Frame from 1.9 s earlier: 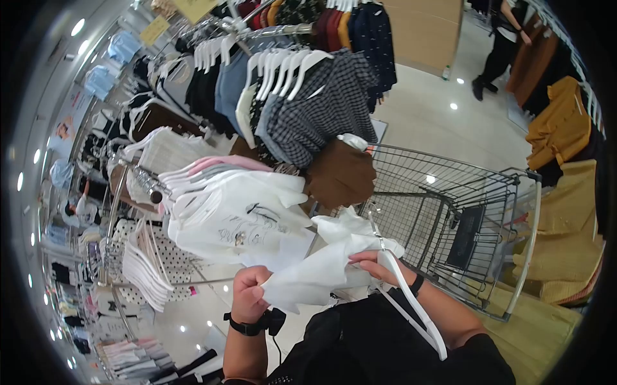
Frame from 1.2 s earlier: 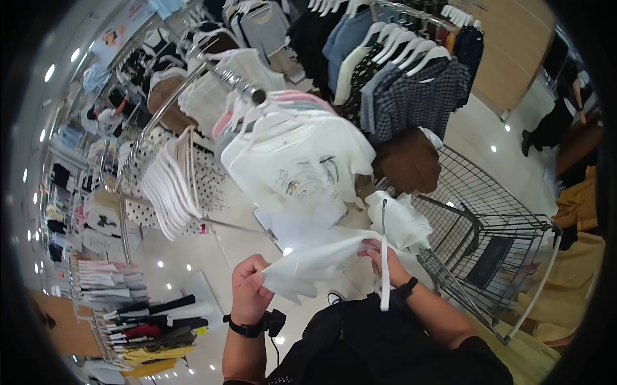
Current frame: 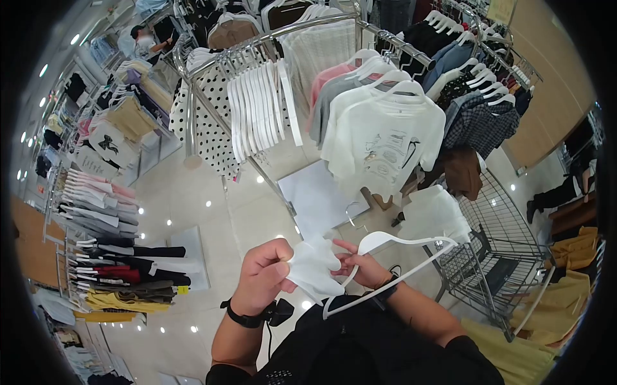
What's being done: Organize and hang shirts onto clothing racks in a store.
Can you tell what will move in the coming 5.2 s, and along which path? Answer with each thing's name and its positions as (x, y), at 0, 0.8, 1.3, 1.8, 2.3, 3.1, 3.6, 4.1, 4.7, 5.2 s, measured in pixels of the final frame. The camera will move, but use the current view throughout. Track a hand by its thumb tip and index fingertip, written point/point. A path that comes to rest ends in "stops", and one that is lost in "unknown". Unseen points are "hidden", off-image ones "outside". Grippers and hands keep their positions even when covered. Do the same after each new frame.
white printed T-shirt: (314, 269) (313, 260) (368, 274) (390, 251) (403, 241) (413, 246) (370, 264) (363, 271) (379, 243) (405, 161)
white plastic hanger: (388, 258) (425, 278) (444, 295) (478, 233) (470, 186) (425, 205) (384, 259) (367, 261) (388, 222) (419, 117)
left hand: (283, 259)/(284, 269) (321, 284)/(317, 269) (372, 256)/(369, 248) (411, 215)/(403, 221) (426, 205)/(432, 210) (441, 210)/(445, 216) (342, 243)/(342, 252) (350, 270)/(344, 267) (373, 227)/(367, 225) (348, 170)/(343, 161)
right hand: (346, 260)/(332, 243) (361, 283)/(344, 263) (391, 266)/(375, 255) (463, 219)/(459, 215) (489, 203)/(488, 195) (479, 212)/(474, 220) (426, 258)/(423, 265) (369, 269)/(373, 265) (394, 223)/(402, 208) (428, 106)/(438, 105)

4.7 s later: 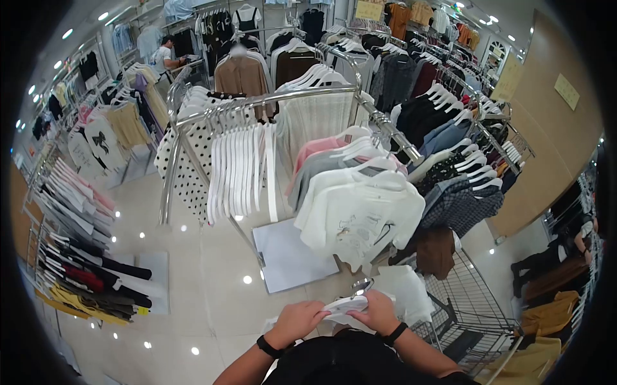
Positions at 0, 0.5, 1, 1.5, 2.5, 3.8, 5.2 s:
white printed T-shirt: (335, 319) (374, 246) (356, 225) (363, 226) stops
white plastic hanger: (345, 304) (399, 204) (374, 195) (375, 183) stops
white printed T-shirt: (403, 291) (403, 291) (403, 291) (403, 291) (403, 291) (412, 292) (325, 349)
white plastic hanger: hidden hidden hidden (267, 160) (285, 181) (472, 321) (321, 317)
left hand: (327, 312)/(322, 308) (314, 253)/(311, 242) (280, 342)/(280, 340) (240, 306)/(244, 308) (245, 332)/(248, 335) (436, 300)/(433, 299) (333, 355)/(330, 343)
right hand: (350, 308)/(361, 295) (407, 199)/(418, 197) (391, 188)/(396, 177) (334, 208)/(334, 198) (284, 230)/(286, 225) (464, 336)/(462, 336) (344, 345)/(347, 340)

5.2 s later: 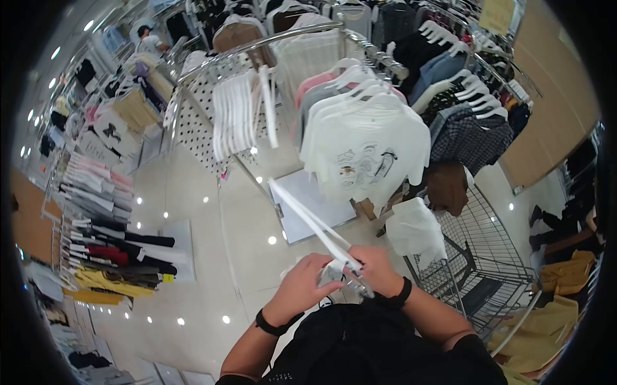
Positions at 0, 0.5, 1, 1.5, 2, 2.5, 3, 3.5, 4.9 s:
white printed T-shirt: (333, 279) (274, 312) (341, 286) (401, 236) (456, 226) (431, 249) (444, 253) (418, 284) (290, 314)
white plastic hanger: (318, 229) (276, 272) (346, 267) (448, 188) (457, 171) (411, 243) (415, 252) (389, 268) (331, 290)
left hand: (334, 275)/(330, 260) (304, 284)/(304, 277) (326, 265)/(323, 265) (375, 241)/(370, 249) (416, 232)/(410, 239) (372, 233)/(374, 239) (370, 250)/(368, 255) (338, 258)/(338, 260) (293, 267)/(292, 266)
right hand: (345, 264)/(349, 259) (309, 283)/(308, 275) (365, 278)/(369, 271) (481, 208)/(460, 216) (491, 180)/(476, 202) (438, 231)/(426, 245) (430, 241)/(424, 252) (422, 258)/(413, 267) (347, 295)/(352, 294)

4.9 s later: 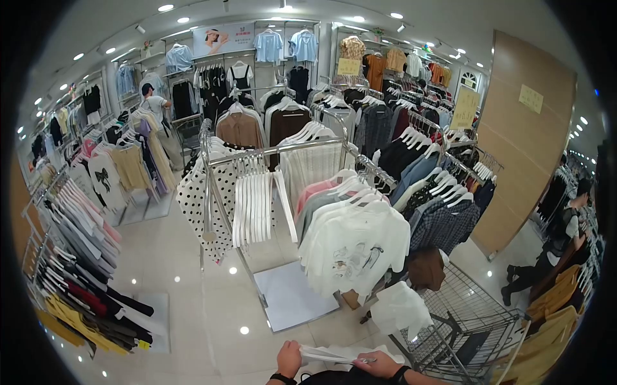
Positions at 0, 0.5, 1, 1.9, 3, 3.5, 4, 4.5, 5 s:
white printed T-shirt: (337, 358) (333, 358) (346, 350) (343, 351) (356, 299) (367, 268) (374, 257) (381, 246) (380, 241)
white plastic hanger: (339, 357) (339, 350) (354, 347) (351, 348) (355, 297) (366, 263) (372, 247) (377, 229) (380, 215)
left hand: (299, 343)/(298, 342) (298, 338)/(299, 340) (304, 337)/(308, 340) (313, 333)/(312, 334) (342, 305)/(339, 305) (356, 269)/(352, 270) unknown
right hand: (356, 358)/(359, 359) (361, 345)/(365, 346) (370, 343)/(374, 347) (378, 346)/(380, 349) (460, 189)/(457, 149) (482, 183)/(483, 163) unknown

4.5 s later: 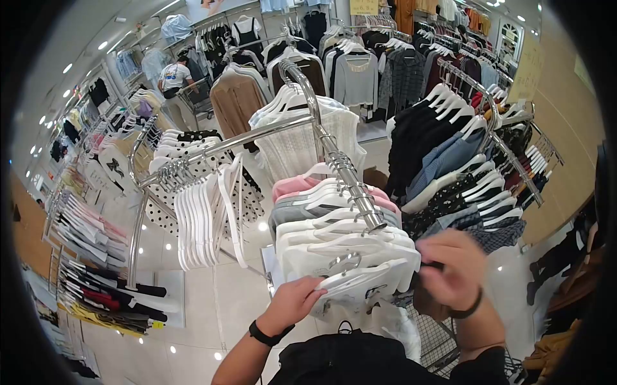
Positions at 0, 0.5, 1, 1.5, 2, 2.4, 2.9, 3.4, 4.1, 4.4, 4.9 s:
white printed T-shirt: (362, 291) (367, 276) (354, 271) (347, 267) stops
white plastic hanger: (355, 273) (366, 249) (359, 239) (343, 228) stops
white plastic hanger: hidden hidden hidden hidden hidden (184, 228) (189, 224) (174, 215) (231, 344) (278, 358) (284, 370)
left hand: (324, 290)/(325, 281) (350, 262)/(345, 252) (335, 244)/(330, 236) (264, 327)/(267, 326) (250, 350)/(253, 350) (177, 267)/(180, 263) (189, 244)/(194, 241) (171, 247)/(174, 247) (224, 363)/(222, 358) (268, 375)/(261, 373) (279, 383)/(275, 381)
right hand: (420, 272)/(427, 253) (391, 253)/(390, 241) (382, 235)/(382, 225) (357, 325)/(359, 314) (340, 356)/(348, 358) (336, 356)/(342, 355) (333, 363)/(337, 363) (381, 361)/(382, 360) (415, 365)/(419, 363) (422, 353)/(421, 353) (430, 344)/(431, 343)

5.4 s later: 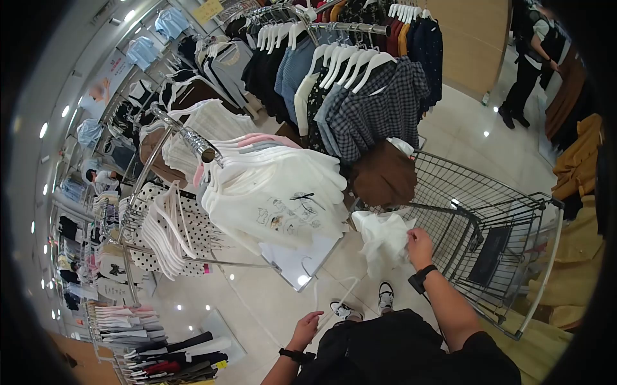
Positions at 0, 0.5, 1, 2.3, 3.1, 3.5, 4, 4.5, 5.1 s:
white printed T-shirt: (384, 239) (378, 232) (379, 234) (317, 335) (358, 337) (366, 330) (374, 335) (376, 344) (349, 335)
white plastic hanger: (316, 294) (308, 316) (298, 332) (239, 377) (339, 346) (366, 353) (376, 357) (372, 369) (316, 365)
left hand: (317, 315)/(323, 312) (308, 334)/(313, 331) (304, 347)/(309, 345) (238, 358)/(242, 350) (284, 373)/(289, 374) (317, 382)/(322, 383) outside outside/(344, 383) (303, 375)/(303, 367)
right hand: (411, 234)/(409, 231) (376, 237)/(370, 229) (378, 239)/(381, 229) (264, 369)/(267, 365) (359, 347)/(359, 349) (400, 336)/(401, 331) (403, 324)/(407, 320) (397, 342)/(397, 337) (343, 349)/(344, 345)

